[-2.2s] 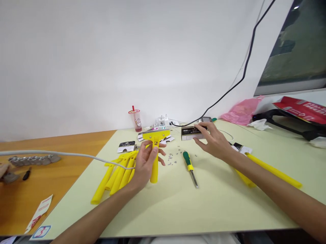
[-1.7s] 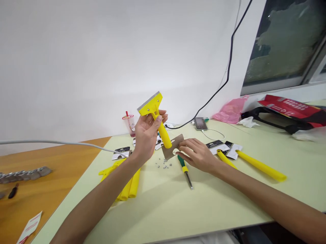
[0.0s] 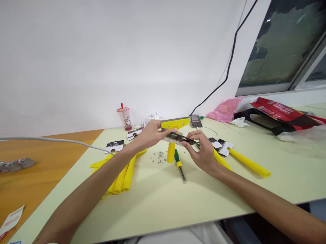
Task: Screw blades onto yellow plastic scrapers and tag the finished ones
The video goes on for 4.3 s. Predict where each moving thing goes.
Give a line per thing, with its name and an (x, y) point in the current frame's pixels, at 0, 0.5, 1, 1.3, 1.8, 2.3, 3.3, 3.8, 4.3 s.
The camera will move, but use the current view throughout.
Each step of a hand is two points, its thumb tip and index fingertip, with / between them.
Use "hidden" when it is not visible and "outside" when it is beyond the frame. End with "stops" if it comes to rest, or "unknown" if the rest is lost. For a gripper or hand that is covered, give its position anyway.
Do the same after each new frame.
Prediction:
yellow scraper with blade: (172, 142) (171, 129) (174, 140) (176, 144) (175, 145) (174, 148) (186, 147) (189, 150) (192, 150)
black and white cardboard tag: (180, 138) (176, 130) (173, 129) (173, 137) (174, 135) (171, 136) (181, 133) (186, 130) (184, 131)
left hand: (180, 130)/(176, 133) (171, 115)/(172, 117) (166, 111)/(168, 116) (163, 108)/(167, 114) (172, 144)/(174, 118) (168, 138)/(168, 129) (164, 128)/(171, 124) (169, 136)/(172, 131) (168, 137)/(170, 132)
right hand: (183, 141)/(189, 142) (177, 143)/(180, 131) (173, 153)/(170, 146) (173, 155)/(171, 145) (175, 158)/(169, 148) (175, 161)/(169, 152) (176, 144)/(185, 153) (183, 136)/(182, 148) (184, 132)/(188, 143)

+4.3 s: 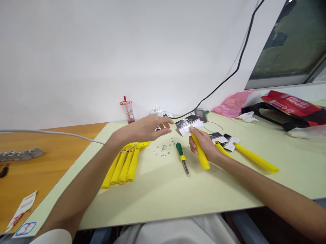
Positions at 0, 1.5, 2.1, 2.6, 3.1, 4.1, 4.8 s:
yellow scraper with blade: (197, 144) (196, 133) (196, 133) (196, 142) (214, 152) (203, 144) (203, 144)
black and white cardboard tag: (189, 124) (198, 126) (188, 125) (186, 128) (205, 136) (201, 135) (201, 135)
yellow scraper with cardboard tag: (222, 149) (222, 149) (222, 149) (222, 149) (222, 149) (230, 147) (226, 147)
yellow plastic scraper handle: hidden hidden hidden hidden (136, 155) (136, 155) (134, 163)
left hand: (173, 130)/(175, 126) (178, 121)/(178, 121) (205, 146)/(190, 110) (186, 128)/(183, 117) (202, 133)/(207, 131) (176, 167)/(184, 161) (140, 152)/(138, 143)
right hand: (189, 126)/(193, 137) (188, 135)/(186, 130) (186, 138)/(197, 114) (185, 140)/(193, 116) (207, 150)/(204, 136) (218, 140)/(216, 135) (168, 152)/(168, 148)

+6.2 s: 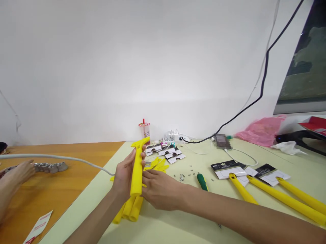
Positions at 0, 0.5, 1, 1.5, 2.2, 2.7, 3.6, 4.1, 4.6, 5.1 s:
yellow plastic scraper handle: (138, 166) (136, 167) (148, 179) (133, 205) (104, 175) (127, 161) (133, 162) (133, 158) (172, 122) (178, 130)
steel scraper blade: hidden hidden hidden hidden hidden hidden hidden (154, 145) (187, 107) (188, 100)
yellow plastic clamp plate: hidden hidden hidden hidden hidden hidden (159, 158) (168, 145) (201, 112) (206, 107)
left hand: (138, 151)/(143, 145) (138, 151)/(142, 143) (159, 163)/(160, 156) (151, 206)/(158, 207) (128, 168)/(130, 164) (140, 153)/(139, 148) (144, 155)/(143, 150) (145, 148)/(143, 142) (168, 110)/(171, 110) (188, 110)/(183, 115)
right hand: (142, 194)/(138, 191) (149, 153)/(143, 153) unknown

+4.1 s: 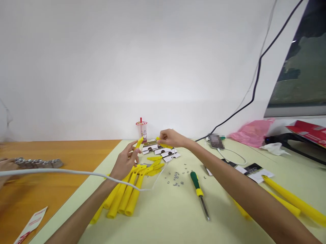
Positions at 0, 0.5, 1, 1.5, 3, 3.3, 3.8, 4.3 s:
yellow plastic scraper handle: (130, 156) (167, 122) (172, 130) (168, 128) (164, 129) (167, 130) (170, 130) (173, 130)
steel scraper blade: (151, 143) (183, 108) (184, 102) (178, 103) (183, 107) (188, 111) (185, 106) (185, 99)
yellow plastic clamp plate: (165, 144) (196, 114) (201, 109) (197, 115) (193, 102) (189, 104) (193, 108) (188, 109)
left hand: (142, 146)/(140, 141) (165, 110)/(168, 111) (184, 111)/(179, 115) (184, 104)/(179, 115) (188, 106)/(180, 123) (191, 108)/(183, 126) (191, 108)/(186, 120) (192, 115)/(190, 120)
right hand: (156, 142)/(162, 142) (190, 105)/(196, 111) (196, 99)/(203, 106) (193, 106)/(194, 113) (195, 108)/(196, 92) (193, 107)/(197, 106) (191, 107)/(197, 113) (190, 107)/(197, 111)

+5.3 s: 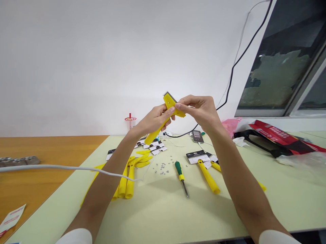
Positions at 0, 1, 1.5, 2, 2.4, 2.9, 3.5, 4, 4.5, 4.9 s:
yellow plastic scraper handle: (160, 123) (160, 123) (164, 125) (171, 141) (176, 153) (176, 154) (177, 154) (177, 154) (177, 153) (175, 145)
steel scraper blade: (172, 97) (172, 99) (173, 105) (170, 122) (167, 134) (167, 135) (167, 135) (167, 135) (168, 135) (170, 127)
yellow plastic clamp plate: (174, 106) (173, 107) (173, 111) (171, 127) (170, 138) (170, 139) (170, 140) (170, 140) (170, 140) (171, 131)
left hand: (179, 107)/(175, 117) (176, 107)/(173, 113) (180, 111)/(178, 115) (147, 157)/(144, 155) (136, 168)/(137, 166) (136, 169)/(135, 167) (133, 167)/(133, 167) (130, 167)/(131, 166) (137, 166)/(135, 163) (163, 128)/(160, 129)
right hand: (175, 104)/(178, 109) (175, 105)/(179, 105) (173, 116)/(173, 111) unknown

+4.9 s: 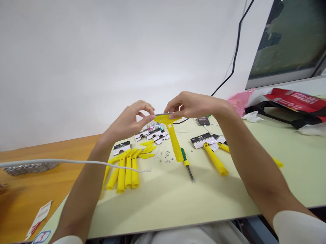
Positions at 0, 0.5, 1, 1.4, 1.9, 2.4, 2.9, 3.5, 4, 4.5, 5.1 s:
yellow plastic scraper handle: (172, 134) (171, 136) (174, 141) (178, 143) (181, 141) (181, 140) (178, 141) (167, 142) (164, 141) (164, 142) (160, 113)
steel scraper blade: (164, 114) (165, 115) (166, 119) (167, 121) (169, 124) (168, 124) (166, 124) hidden hidden hidden (163, 101)
yellow plastic clamp plate: (166, 119) (166, 120) (168, 125) (169, 129) (171, 127) (171, 127) (169, 128) (163, 130) (160, 130) (160, 130) (163, 104)
left hand: (156, 117)/(153, 118) (161, 120)/(159, 120) (164, 126)/(162, 124) (166, 132)/(164, 126) (154, 160)/(154, 156) (159, 159)/(156, 157) (162, 128)/(158, 129) (168, 128)/(163, 129) (167, 128)/(161, 129) (166, 128)/(162, 126) (165, 119)/(166, 106)
right hand: (168, 121)/(165, 119) (166, 121)/(164, 121) (167, 127)/(165, 126) (170, 131)/(166, 130) (173, 129)/(171, 127) (173, 129)/(172, 127) (171, 130)/(169, 127) (163, 130)/(163, 128) (163, 129)/(163, 127) (163, 128)/(163, 126) (166, 105)/(168, 104)

